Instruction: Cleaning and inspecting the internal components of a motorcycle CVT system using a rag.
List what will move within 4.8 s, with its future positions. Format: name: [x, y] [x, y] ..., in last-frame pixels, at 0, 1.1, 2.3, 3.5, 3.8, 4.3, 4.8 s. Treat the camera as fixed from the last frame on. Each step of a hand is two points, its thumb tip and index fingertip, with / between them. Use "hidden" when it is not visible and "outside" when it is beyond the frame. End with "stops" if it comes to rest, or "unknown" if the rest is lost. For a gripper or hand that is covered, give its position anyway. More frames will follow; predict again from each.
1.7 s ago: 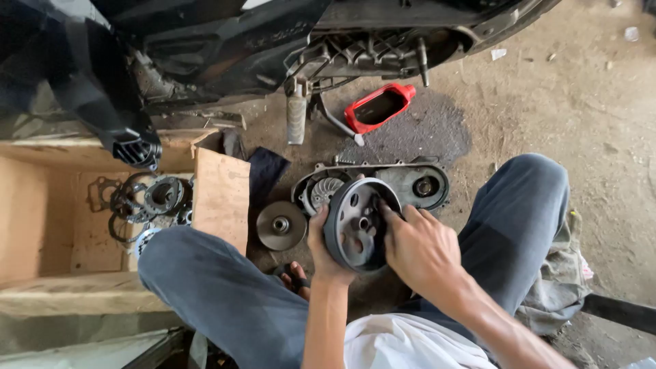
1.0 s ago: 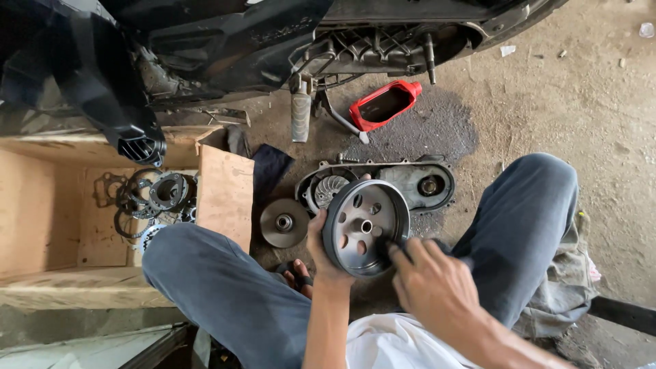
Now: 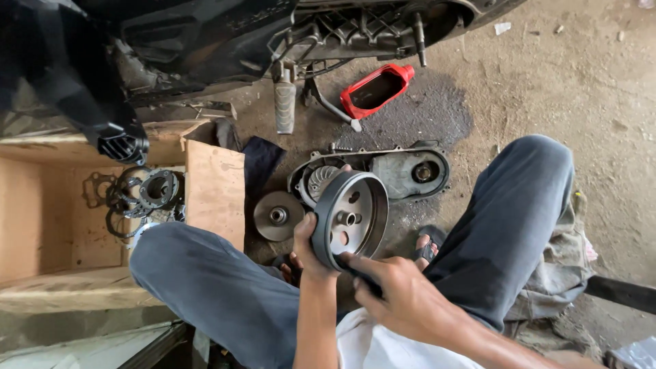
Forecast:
round metal clutch bell: [350, 221] [356, 224] [360, 227] [363, 225] stops
dark navy rag: [366, 281] [378, 252] [362, 247] [355, 232] [376, 202] [378, 198] [367, 194]
left hand: [308, 217]/[336, 195] [302, 210]/[348, 172] [309, 209]/[331, 201] [313, 203]/[338, 196] [319, 207]/[339, 196] [317, 196]/[355, 187] [315, 199]/[349, 190]
right hand: [363, 288]/[347, 266] [366, 293]/[358, 256] [346, 296]/[332, 249] [351, 254]/[333, 227] [358, 229]/[351, 192] [381, 213]/[373, 206] [362, 228]/[364, 213]

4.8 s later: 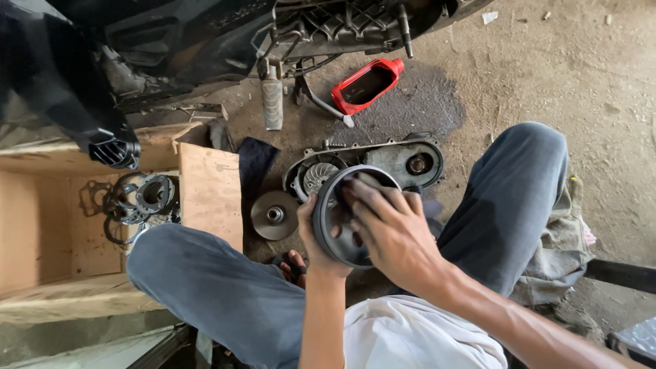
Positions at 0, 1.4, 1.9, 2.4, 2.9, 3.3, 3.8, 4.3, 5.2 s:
round metal clutch bell: [357, 216] [326, 217] [322, 215] [333, 219] [336, 223] [337, 226] [335, 225] stops
dark navy rag: [354, 187] [357, 227] [401, 252] [409, 227] [359, 285] [322, 265] [365, 247] [362, 242] [367, 245]
left hand: [305, 194]/[340, 183] [266, 185]/[300, 185] [271, 185]/[302, 179] [291, 203]/[319, 185] [289, 212]/[329, 181] [284, 221]/[323, 187] [288, 217]/[330, 178] [281, 212]/[310, 204] [284, 204]/[331, 170]
right hand: [350, 220]/[352, 206] [380, 253]/[355, 234] [424, 242]/[404, 206] [414, 226]/[396, 199] [379, 285]/[341, 271] [384, 290]/[332, 271] [388, 271]/[354, 254] [389, 269]/[354, 250] [399, 265]/[355, 251]

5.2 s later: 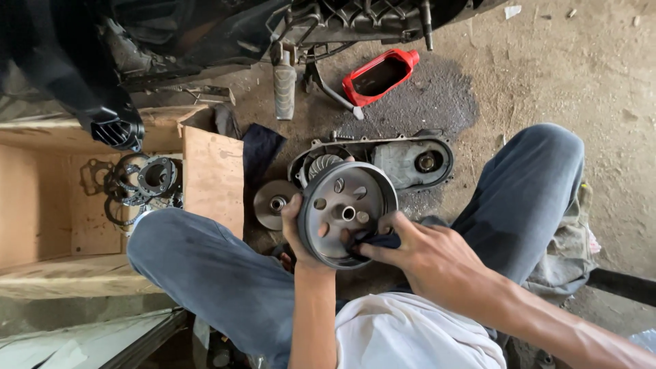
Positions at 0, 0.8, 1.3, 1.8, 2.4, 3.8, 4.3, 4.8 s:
round metal clutch bell: [347, 215] [359, 217] [360, 220] [360, 215] [356, 213] [341, 209] [357, 218] [355, 218]
dark navy rag: [377, 242] [371, 246] [349, 242] [347, 232] [348, 208] [439, 217] [396, 196] [412, 208]
left hand: [296, 196]/[345, 164] [311, 197]/[342, 181] [310, 194]/[363, 170] [307, 193]/[333, 184] [307, 191]/[334, 183] [281, 182]/[324, 170] [328, 193]/[351, 192] [342, 181]/[373, 176]
right hand: [409, 264]/[364, 248] [402, 267]/[359, 252] [378, 261]/[339, 247] [376, 253]/[338, 236] [367, 229]/[334, 212] [443, 196]/[432, 178] [418, 214]/[398, 200] [397, 244]/[395, 212]

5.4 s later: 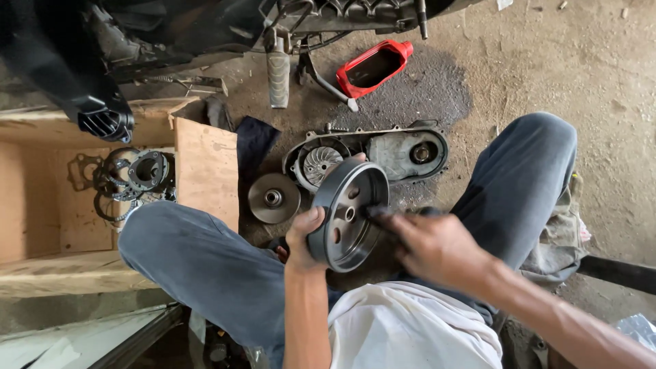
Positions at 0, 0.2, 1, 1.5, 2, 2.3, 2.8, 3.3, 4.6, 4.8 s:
round metal clutch bell: [347, 214] [338, 212] [332, 210] [337, 212] [335, 212] [341, 204] [363, 224] [365, 198] [361, 201] [348, 197]
dark navy rag: [383, 219] [383, 267] [400, 225] [363, 276] [360, 273] [363, 238] [423, 202] [397, 243] [400, 197] [382, 228]
left hand: [319, 214]/[352, 172] [296, 211]/[333, 175] [290, 217]/[313, 200] [298, 219]/[324, 193] [286, 217]/[308, 223] [305, 223]/[328, 198] [290, 190]/[348, 186] [329, 192]/[341, 202] [331, 206]/[348, 139] [320, 198]/[330, 143]
right hand: [397, 250]/[389, 222] [390, 270]/[355, 246] [384, 270]/[347, 241] [359, 283]/[336, 254] [354, 281]/[344, 255] [372, 261]/[355, 237] [419, 239]/[413, 231] [389, 251]/[382, 229] [418, 203]/[390, 189] [400, 244]/[376, 215]

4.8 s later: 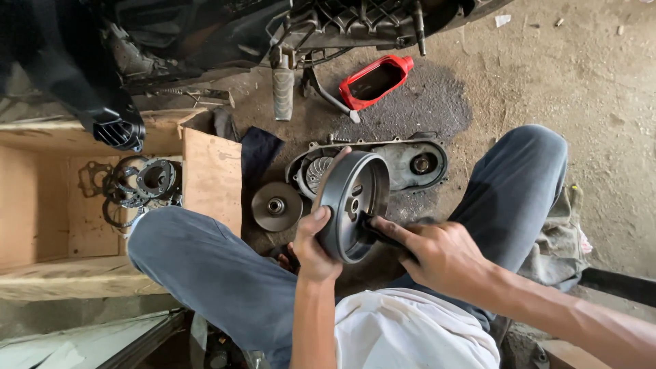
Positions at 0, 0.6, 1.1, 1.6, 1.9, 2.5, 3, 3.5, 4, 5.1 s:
round metal clutch bell: [353, 206] [346, 205] [336, 209] [329, 213] [337, 208] [333, 217] [329, 215] [333, 221] [320, 213] [326, 201]
dark navy rag: [385, 237] [377, 256] [408, 214] [368, 250] [347, 277] [368, 260] [375, 244] [361, 263] [369, 240] [353, 248]
left hand: [326, 206]/[336, 154] [319, 217]/[334, 164] [289, 205]/[328, 161] [268, 219]/[315, 167] [277, 211]/[321, 166] [264, 188]/[317, 183] [287, 221]/[324, 165] [290, 230]/[330, 170] [274, 187]/[305, 160] [260, 189]/[296, 177]
right hand: [403, 253]/[380, 224] [389, 270]/[365, 235] [381, 239]/[374, 206] [373, 257]/[363, 227] [343, 283]/[335, 253] [386, 264]/[360, 253] [373, 259]/[368, 227] [367, 271]/[348, 247] [364, 244]/[365, 236] [353, 251]/[347, 243]

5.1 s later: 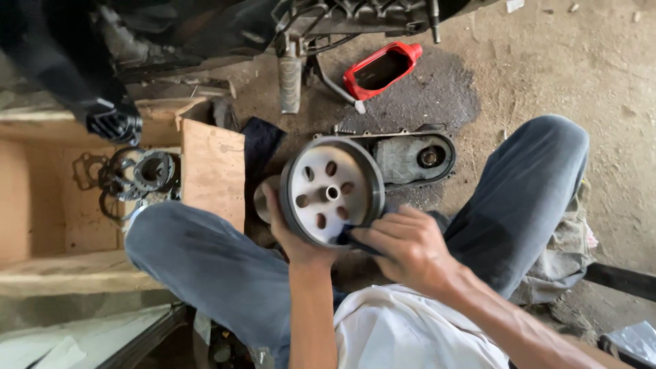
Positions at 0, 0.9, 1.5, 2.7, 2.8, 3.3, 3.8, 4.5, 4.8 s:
round metal clutch bell: [331, 193] [331, 199] [329, 202] [346, 208] [350, 207] [320, 219] [319, 219] [323, 214] [324, 206]
dark navy rag: [361, 242] [376, 227] [376, 249] [419, 203] [420, 226] [363, 262] [345, 284] [339, 283] [337, 267]
left hand: [263, 181]/[300, 168] [291, 219]/[319, 149] [278, 221]/[313, 164] [276, 187]/[327, 170] [278, 177]/[336, 176] [292, 217]/[326, 166] [271, 245]/[311, 165] [292, 227]/[325, 158] [273, 194]/[313, 147]
right hand: [361, 245]/[354, 237] [381, 238]/[362, 213] [371, 249]/[358, 226] [389, 253]/[376, 242] [398, 243]/[392, 237] [376, 265]/[349, 236] [339, 300]/[338, 268] [327, 289]/[326, 268] [326, 268]/[326, 252]

